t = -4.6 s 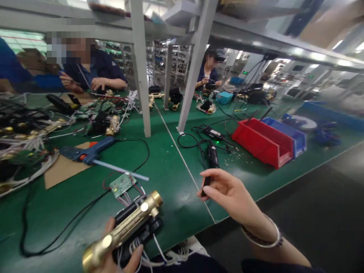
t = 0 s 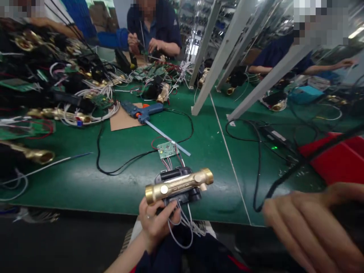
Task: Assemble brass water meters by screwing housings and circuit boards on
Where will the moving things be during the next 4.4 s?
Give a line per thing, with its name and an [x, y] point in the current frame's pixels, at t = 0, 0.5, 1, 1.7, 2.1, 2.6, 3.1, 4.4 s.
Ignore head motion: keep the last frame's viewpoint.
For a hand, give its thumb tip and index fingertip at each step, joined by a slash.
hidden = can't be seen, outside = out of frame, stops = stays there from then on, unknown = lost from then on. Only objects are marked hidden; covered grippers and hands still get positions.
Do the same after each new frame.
brass water meter with black housing and circuit board: [179, 187] [182, 188] [182, 189] [182, 189] [181, 187] [167, 182] hidden [180, 188]
black electric screwdriver: hidden [231, 214] [219, 211] [202, 207] [272, 160] [226, 156] stops
left hand: [174, 205]/[174, 204] [175, 208]/[176, 206] [175, 208]/[176, 206] [175, 208]/[177, 206] [156, 218]/[165, 213] [162, 188]/[158, 168] unknown

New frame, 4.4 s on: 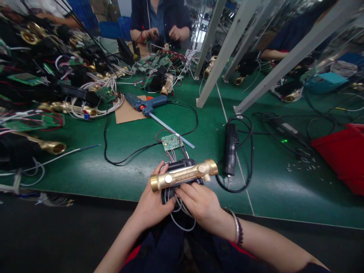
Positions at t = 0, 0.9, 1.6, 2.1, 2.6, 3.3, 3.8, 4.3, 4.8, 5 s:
brass water meter with black housing and circuit board: [183, 177] [177, 177] [181, 177] [184, 177] [185, 178] [185, 178] [184, 176] [181, 181] [202, 171] [210, 175]
black electric screwdriver: [230, 149] [230, 147] [315, 169] [281, 229] [234, 204] [212, 208] [254, 150] [255, 157] stops
left hand: [170, 194]/[169, 166] [166, 188]/[164, 166] unknown
right hand: [181, 197]/[176, 194] [233, 149]/[235, 140] [330, 167]/[319, 138] [267, 245]/[299, 208] [203, 212]/[216, 180] [166, 214]/[161, 185] [245, 146]/[248, 141] [184, 178]/[181, 162] [217, 171]/[211, 163] [226, 179]/[218, 169]

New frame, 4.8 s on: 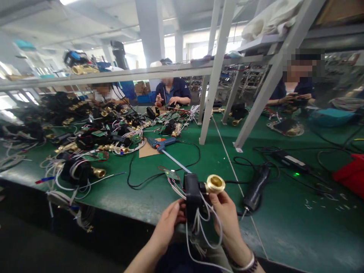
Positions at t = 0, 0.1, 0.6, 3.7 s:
brass water meter with black housing and circuit board: [198, 193] [205, 197] [146, 225] hidden
left hand: [179, 203]/[182, 202] [185, 198]/[185, 197] [136, 201]/[141, 198] unknown
right hand: [208, 191]/[207, 187] [216, 198]/[214, 193] [177, 212]/[173, 197] [265, 157]/[261, 155]

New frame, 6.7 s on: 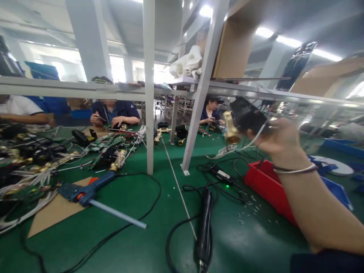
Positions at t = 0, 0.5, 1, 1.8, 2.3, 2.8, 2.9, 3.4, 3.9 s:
brass water meter with black housing and circuit board: hidden [201, 84] outside outside outside outside outside [142, 270] [133, 261]

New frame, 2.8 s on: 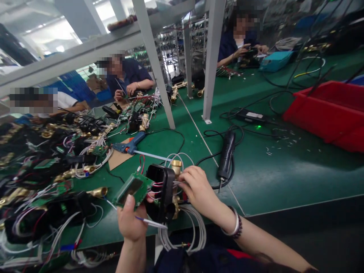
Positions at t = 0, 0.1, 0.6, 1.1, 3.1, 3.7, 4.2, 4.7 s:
brass water meter with black housing and circuit board: [164, 191] [166, 190] [175, 180] [169, 178] [212, 198] [170, 202] [175, 203] [174, 203]
left hand: [132, 193]/[140, 191] [128, 190]/[140, 186] [138, 177]/[150, 169] [143, 162]/[153, 156] [147, 196]/[152, 196] [148, 182]/[157, 172] [176, 226]/[161, 196] [175, 223]/[162, 198]
right hand: [180, 183]/[177, 184] [179, 185]/[179, 190] [190, 189]/[186, 184] [188, 191]/[183, 187] [194, 209]/[184, 193] [161, 214]/[159, 207] [179, 218]/[186, 235] [165, 221]/[175, 238]

